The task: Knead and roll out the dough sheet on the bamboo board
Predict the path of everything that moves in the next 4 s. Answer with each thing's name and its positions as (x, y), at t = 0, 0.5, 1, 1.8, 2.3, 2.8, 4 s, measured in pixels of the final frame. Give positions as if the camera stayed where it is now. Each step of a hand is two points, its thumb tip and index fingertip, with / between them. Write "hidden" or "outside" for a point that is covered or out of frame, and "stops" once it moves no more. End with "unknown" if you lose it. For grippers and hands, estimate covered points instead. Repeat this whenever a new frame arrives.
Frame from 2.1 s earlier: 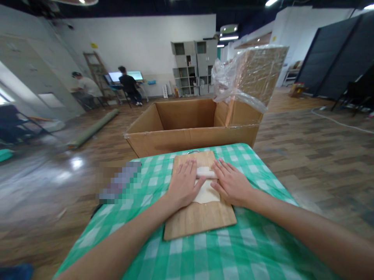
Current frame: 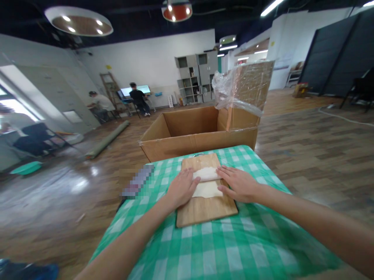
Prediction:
pale wooden rolling pin: (207, 177) (203, 169) (201, 169) (203, 162) (202, 161) (209, 151) (203, 162)
left hand: (199, 179)/(195, 171) (194, 166)/(195, 160) (195, 159)/(191, 153) (180, 179)/(181, 181) (197, 180)/(192, 184) (200, 167)/(199, 168) (178, 164)/(179, 161)
right hand: (218, 188)/(216, 172) (208, 165)/(208, 162) unknown

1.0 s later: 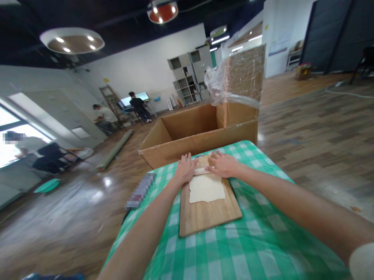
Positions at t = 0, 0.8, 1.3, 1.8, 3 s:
pale wooden rolling pin: (203, 170) (203, 163) (202, 163) (208, 152) (202, 164)
white dough sheet: (206, 187) (206, 187) (207, 186) (208, 180) (212, 192)
left hand: (196, 161)/(191, 155) (180, 186)/(181, 187) (198, 184)/(194, 188) (200, 170)/(200, 171) (176, 170)/(178, 166)

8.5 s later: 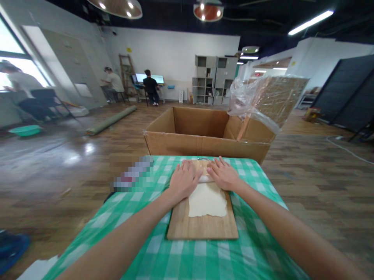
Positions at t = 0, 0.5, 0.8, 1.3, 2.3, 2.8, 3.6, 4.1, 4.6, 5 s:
pale wooden rolling pin: (206, 179) (208, 182) (208, 181) (203, 187) (201, 188) (208, 189) (203, 190) (208, 183) (221, 157) (220, 159)
right hand: (209, 176)/(208, 168) (213, 186)/(213, 175) (213, 183)/(217, 172) (205, 203)/(208, 182) (198, 214)/(203, 186) (212, 199)/(217, 183) (205, 202)/(205, 181) (216, 196)/(215, 183) (224, 172)/(224, 170) (215, 169)/(218, 171)

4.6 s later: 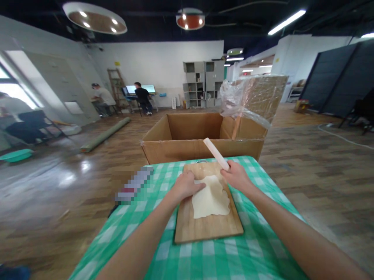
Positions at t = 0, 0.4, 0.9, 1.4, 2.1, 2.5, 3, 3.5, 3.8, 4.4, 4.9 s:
pale wooden rolling pin: (219, 157) (217, 159) (218, 163) (220, 163) (210, 166) (205, 197) (202, 193) (206, 205) (203, 197) (205, 200) (203, 190)
white dough sheet: (210, 198) (210, 195) (211, 187) (208, 188) (206, 194) stops
left hand: (204, 185)/(196, 183) (201, 187)/(199, 179) (208, 177)/(208, 172) (206, 179)/(204, 184) (190, 164)/(191, 164) (198, 184)/(197, 178) (197, 181)/(194, 179) (200, 198)/(192, 184) (198, 188)/(191, 179) (201, 197)/(193, 184) (198, 183)/(190, 174)
right hand: (222, 171)/(223, 170) (214, 169)/(217, 171) (214, 176)/(219, 176) (216, 173)/(220, 175) (214, 170)/(225, 178) (205, 204)/(213, 195) (202, 183)/(200, 176) (207, 197)/(205, 182) (203, 187)/(202, 178) (206, 192)/(204, 178) (199, 176)/(199, 173)

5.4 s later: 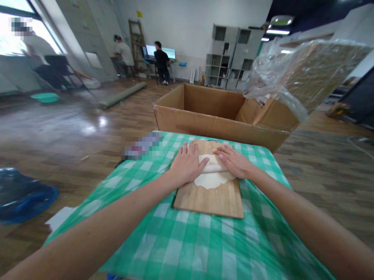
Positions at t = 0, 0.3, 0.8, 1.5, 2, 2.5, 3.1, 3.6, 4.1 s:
left hand: (207, 159)/(198, 144) (210, 171)/(201, 153) (206, 162)/(197, 150) (204, 150)/(200, 139) (208, 174)/(203, 158) (203, 152)/(202, 150) (215, 173)/(206, 155) (211, 156)/(198, 144) (210, 161)/(199, 149)
right hand: (219, 157)/(213, 153) (224, 168)/(217, 157) (217, 151)/(211, 150) (215, 151)/(218, 143) (221, 174)/(219, 158) (214, 153)/(210, 146) (223, 167)/(217, 155) (216, 149)/(211, 144) (218, 160)/(218, 149)

